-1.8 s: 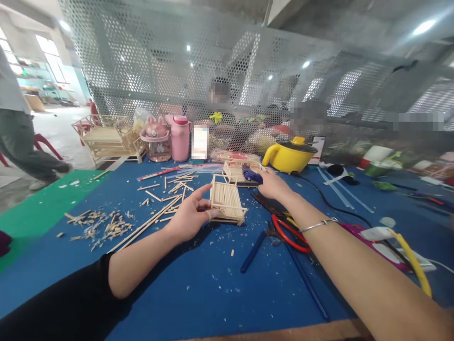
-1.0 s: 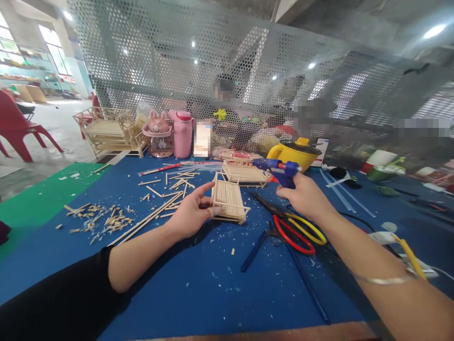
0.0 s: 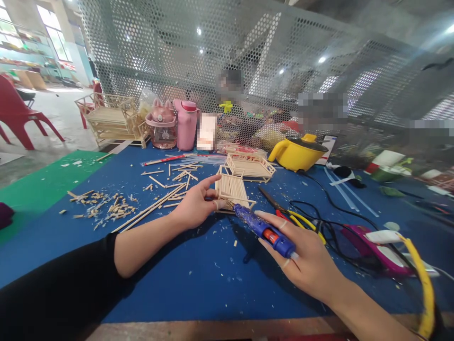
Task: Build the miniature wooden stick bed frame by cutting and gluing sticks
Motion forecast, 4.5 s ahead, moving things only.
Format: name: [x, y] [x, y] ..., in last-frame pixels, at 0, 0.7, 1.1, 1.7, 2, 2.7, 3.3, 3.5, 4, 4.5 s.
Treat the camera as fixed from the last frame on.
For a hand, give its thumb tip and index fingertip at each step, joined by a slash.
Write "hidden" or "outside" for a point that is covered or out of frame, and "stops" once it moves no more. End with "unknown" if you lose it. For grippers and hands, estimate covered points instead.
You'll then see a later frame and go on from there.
blue hot glue gun: [265, 230] [269, 231] [264, 238] [263, 235] [269, 239] [264, 240] [257, 236] [255, 235] [299, 252] [283, 166]
left hand: [226, 203]/[221, 176] [227, 203]/[222, 177] [226, 204]/[221, 177] [227, 203]/[221, 177] [227, 203]/[222, 177] [225, 203]/[221, 177] [226, 204]/[222, 177] [225, 203]/[222, 177] [214, 206]/[217, 177] [209, 193]/[206, 189]
right hand: [271, 239]/[258, 214] [274, 238]/[262, 214] [278, 242]/[261, 217] [276, 240]/[260, 214] [280, 244]/[267, 219] [273, 243]/[260, 221] [271, 240]/[256, 218] [270, 240]/[255, 218] [300, 257]/[292, 231] [286, 175]/[285, 162]

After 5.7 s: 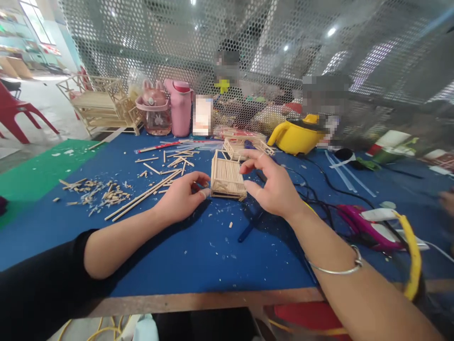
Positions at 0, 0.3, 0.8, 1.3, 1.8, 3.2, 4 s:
left hand: [210, 190]/[211, 183] [211, 192]/[212, 184] [212, 191]/[216, 185] [211, 192]/[216, 184] [212, 190]/[217, 185] [198, 194]/[208, 181] [184, 171]/[188, 173]
right hand: [248, 179]/[240, 153] [245, 191]/[237, 185] [245, 198]/[235, 187] [251, 194]/[250, 193] [293, 181]/[288, 179] [284, 251]/[273, 241] [244, 152]/[241, 158]

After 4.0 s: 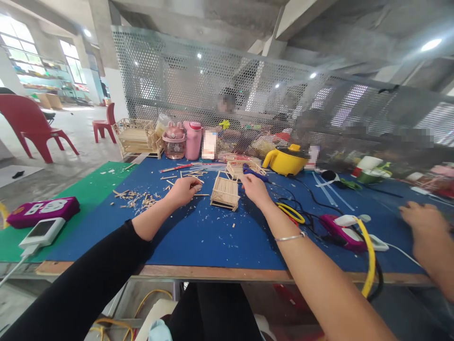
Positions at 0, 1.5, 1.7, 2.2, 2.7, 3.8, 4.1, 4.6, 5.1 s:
miniature wooden stick bed frame: [225, 192] [228, 194] [227, 194] [234, 195] [235, 196] [228, 195] [232, 198] [229, 193] [230, 191]
left hand: [200, 186]/[202, 188] [209, 196]/[206, 199] [203, 193]/[202, 192] [221, 166]/[222, 168] [218, 183]/[228, 177] [182, 157]/[178, 157] [197, 174]/[196, 177] [201, 175]/[203, 169] [206, 176]/[207, 171]
right hand: [241, 173]/[240, 178] [247, 191]/[248, 204] [249, 186]/[253, 206] [266, 177]/[255, 194] [257, 181]/[252, 188] [250, 192]/[245, 183] [248, 193]/[248, 194] [246, 188]/[244, 194] [247, 188]/[244, 192]

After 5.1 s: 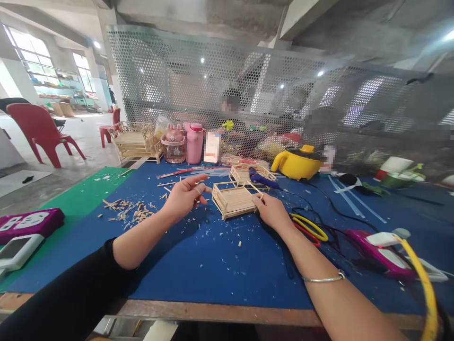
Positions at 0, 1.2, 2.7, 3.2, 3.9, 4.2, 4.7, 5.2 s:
miniature wooden stick bed frame: [235, 200] [233, 205] [233, 205] [233, 210] stops
left hand: [206, 184]/[207, 178] [179, 173]/[179, 177] [202, 198]/[204, 197] [219, 215]/[219, 214] [228, 215]/[227, 212] stops
right hand: [254, 197]/[251, 202] [244, 193]/[244, 195] [251, 203]/[249, 201] [238, 218]/[234, 210] [244, 210]/[241, 200] [246, 207]/[241, 203] [246, 210]/[241, 198] [239, 221]/[243, 184]

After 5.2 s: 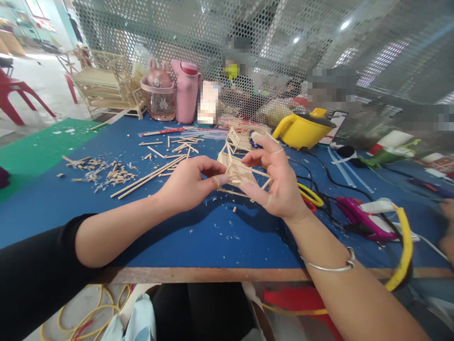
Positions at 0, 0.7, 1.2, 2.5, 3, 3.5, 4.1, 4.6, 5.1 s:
miniature wooden stick bed frame: [238, 172] [236, 171] [233, 171] [231, 180] [231, 181] [230, 180] stops
left hand: [227, 178]/[227, 175] [227, 175]/[223, 173] [224, 183]/[224, 141] [223, 193]/[236, 162] [218, 189]/[237, 164] [216, 190]/[233, 162] [215, 191]/[235, 162] [219, 192]/[235, 158] [221, 192]/[235, 160]
right hand: [241, 184]/[253, 136] [248, 170]/[248, 148] [241, 172]/[237, 154] [225, 191]/[228, 189] [229, 192]/[232, 174] [237, 191]/[237, 164] [236, 188]/[229, 173] [237, 190]/[230, 172] [229, 190]/[235, 172]

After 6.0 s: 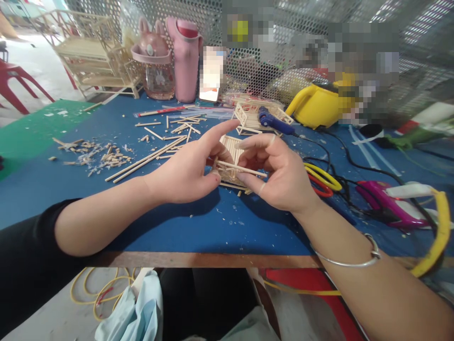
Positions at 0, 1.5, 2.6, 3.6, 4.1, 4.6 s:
miniature wooden stick bed frame: [233, 159] [235, 148] [237, 141] stops
left hand: [216, 178]/[245, 124] [207, 152]/[205, 157] [322, 179]/[311, 152] [178, 153]/[184, 135] [172, 143]/[169, 146] [162, 136]/[160, 137]
right hand: [235, 174]/[238, 149] [304, 119]/[298, 140] [313, 160]/[272, 130] [283, 144]/[278, 130] [278, 146]/[274, 137] [277, 146]/[272, 139]

